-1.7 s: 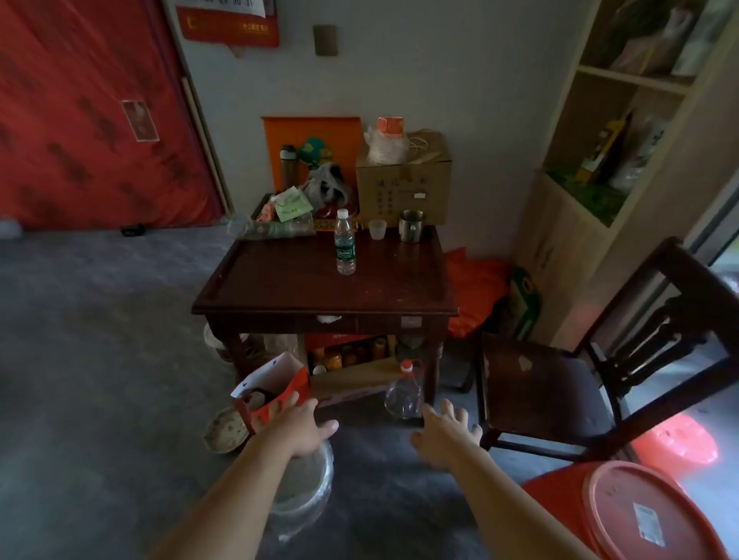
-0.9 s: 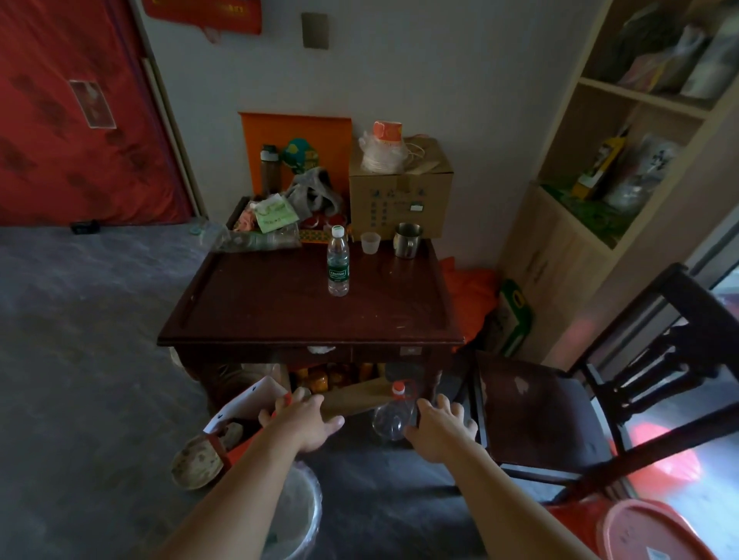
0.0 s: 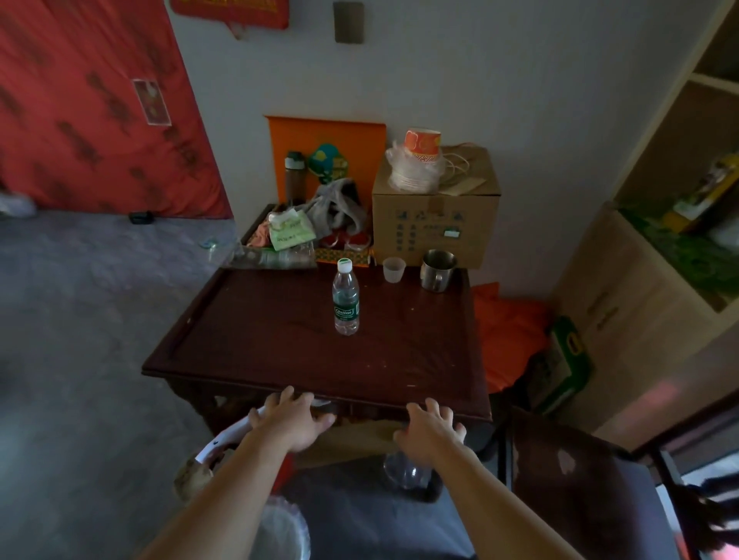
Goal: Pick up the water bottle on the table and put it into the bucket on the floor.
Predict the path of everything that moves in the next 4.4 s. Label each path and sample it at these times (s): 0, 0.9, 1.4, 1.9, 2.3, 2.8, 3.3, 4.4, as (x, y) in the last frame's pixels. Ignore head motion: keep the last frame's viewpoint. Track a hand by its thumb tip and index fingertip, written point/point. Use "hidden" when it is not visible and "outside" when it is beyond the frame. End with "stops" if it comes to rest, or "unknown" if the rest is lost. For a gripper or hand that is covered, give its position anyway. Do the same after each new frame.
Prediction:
small clear water bottle with green label: (345, 300) (345, 300) (345, 300) (346, 298) (348, 300) (350, 309) (353, 315) (314, 428)
left hand: (335, 411)/(314, 391) (313, 327)/(296, 317) (316, 318)/(298, 308) (314, 318)/(298, 311) (313, 321)/(299, 316) (320, 335)/(307, 323) (329, 364)/(318, 348) (263, 472)/(266, 451)
right hand: (396, 429)/(408, 405) (361, 340)/(378, 324) (339, 319)/(369, 291) (330, 308)/(349, 286) (335, 311)/(350, 289) (334, 320)/(350, 299) (336, 328)/(354, 300) (293, 460)/(315, 413)

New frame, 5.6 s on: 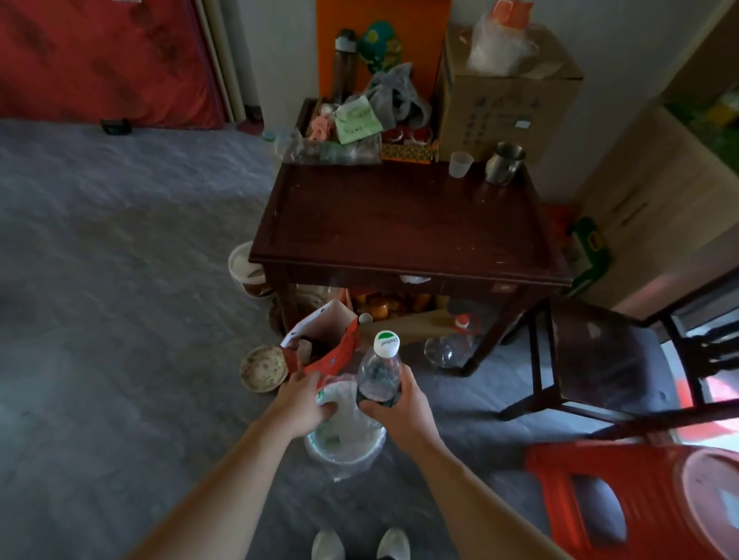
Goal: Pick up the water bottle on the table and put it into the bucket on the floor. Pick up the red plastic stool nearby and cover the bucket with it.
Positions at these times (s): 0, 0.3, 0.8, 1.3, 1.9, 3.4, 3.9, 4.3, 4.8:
small clear water bottle with green label: (380, 374) (387, 382) (370, 391) (352, 405) (345, 412) (339, 420) stops
left hand: (339, 406)/(327, 377) (346, 412)/(333, 383) (336, 420)/(325, 397) (324, 429)/(320, 407) (311, 429)/(307, 402) (311, 428)/(308, 409) (311, 428)/(309, 410) (312, 427)/(309, 409) (318, 462)/(311, 437)
right hand: (358, 406)/(380, 367) (370, 414)/(385, 378) (357, 413)/(372, 384) (342, 420)/(354, 399) (336, 430)/(349, 402) (335, 427)/(345, 412) (335, 421)/(343, 414) (333, 419)/(340, 419) (369, 449)/(372, 451)

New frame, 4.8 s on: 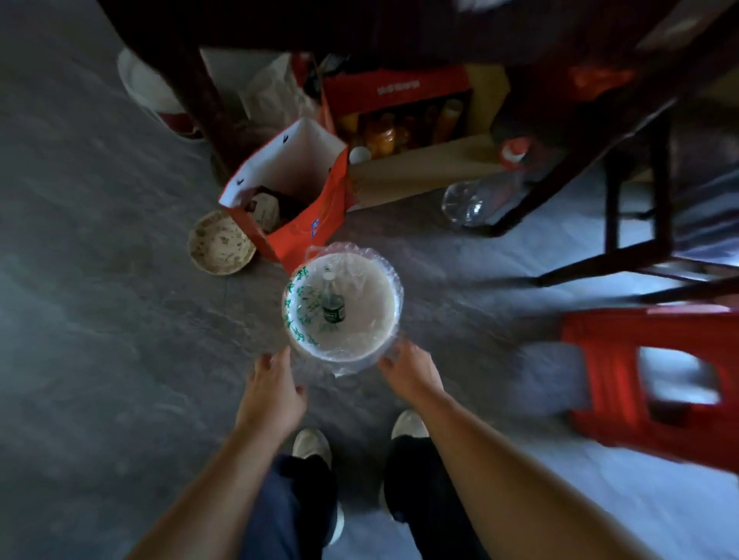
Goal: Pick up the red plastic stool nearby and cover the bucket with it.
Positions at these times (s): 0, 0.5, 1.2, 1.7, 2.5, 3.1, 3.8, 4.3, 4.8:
left hand: (302, 388)/(287, 348) outside/(415, 443) outside outside outside outside outside outside outside
right hand: (384, 357)/(388, 357) outside outside outside outside outside outside outside outside

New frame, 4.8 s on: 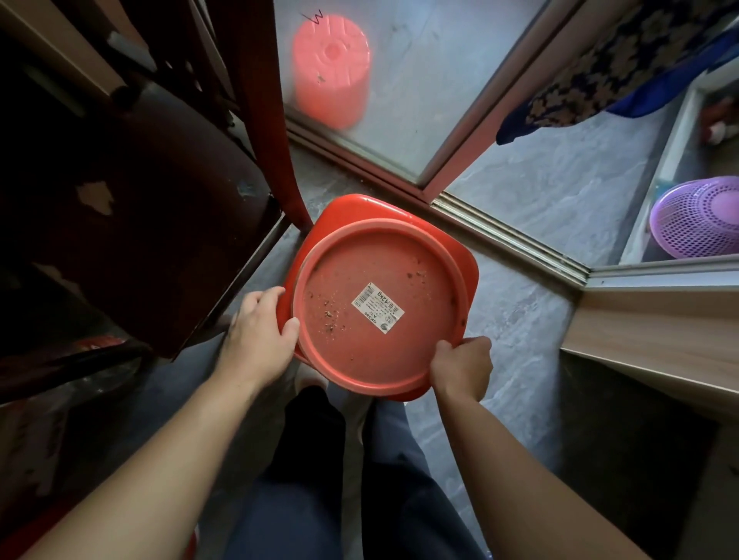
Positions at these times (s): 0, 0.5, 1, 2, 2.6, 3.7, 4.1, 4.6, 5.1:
round red plastic lid with white sticker: (380, 306) (384, 329) (354, 440) outside outside outside outside outside outside
left hand: (297, 312)/(280, 283) (262, 377)/(236, 341) outside outside outside outside outside outside outside
right hand: (450, 347)/(460, 345) (447, 366)/(459, 362) (447, 467)/(445, 438) outside outside outside outside outside outside

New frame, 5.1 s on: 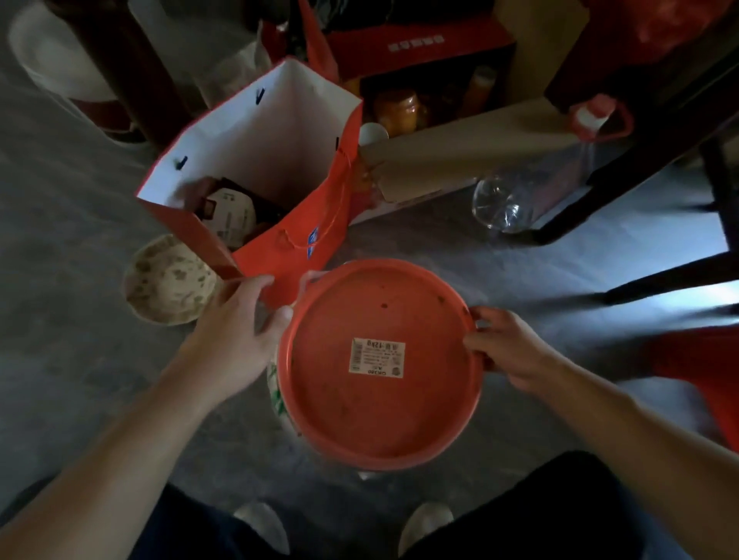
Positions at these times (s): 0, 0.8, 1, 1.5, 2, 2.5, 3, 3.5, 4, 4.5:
round red plastic lid with white sticker: (380, 364) (366, 370) stops
left hand: (289, 304)/(273, 272) (299, 305)/(285, 268) (301, 307)/(285, 271) (319, 297)/(303, 270) (327, 307)/(328, 280) (332, 309)/(320, 275) (334, 309)/(311, 278) (336, 313)/(310, 277) stops
right hand: (465, 346)/(450, 326) (442, 343)/(447, 341) (443, 347)/(452, 315) (345, 396)/(339, 311) (346, 396)/(339, 313) (345, 404)/(341, 315) (357, 413)/(345, 325) (358, 419)/(344, 331) stops

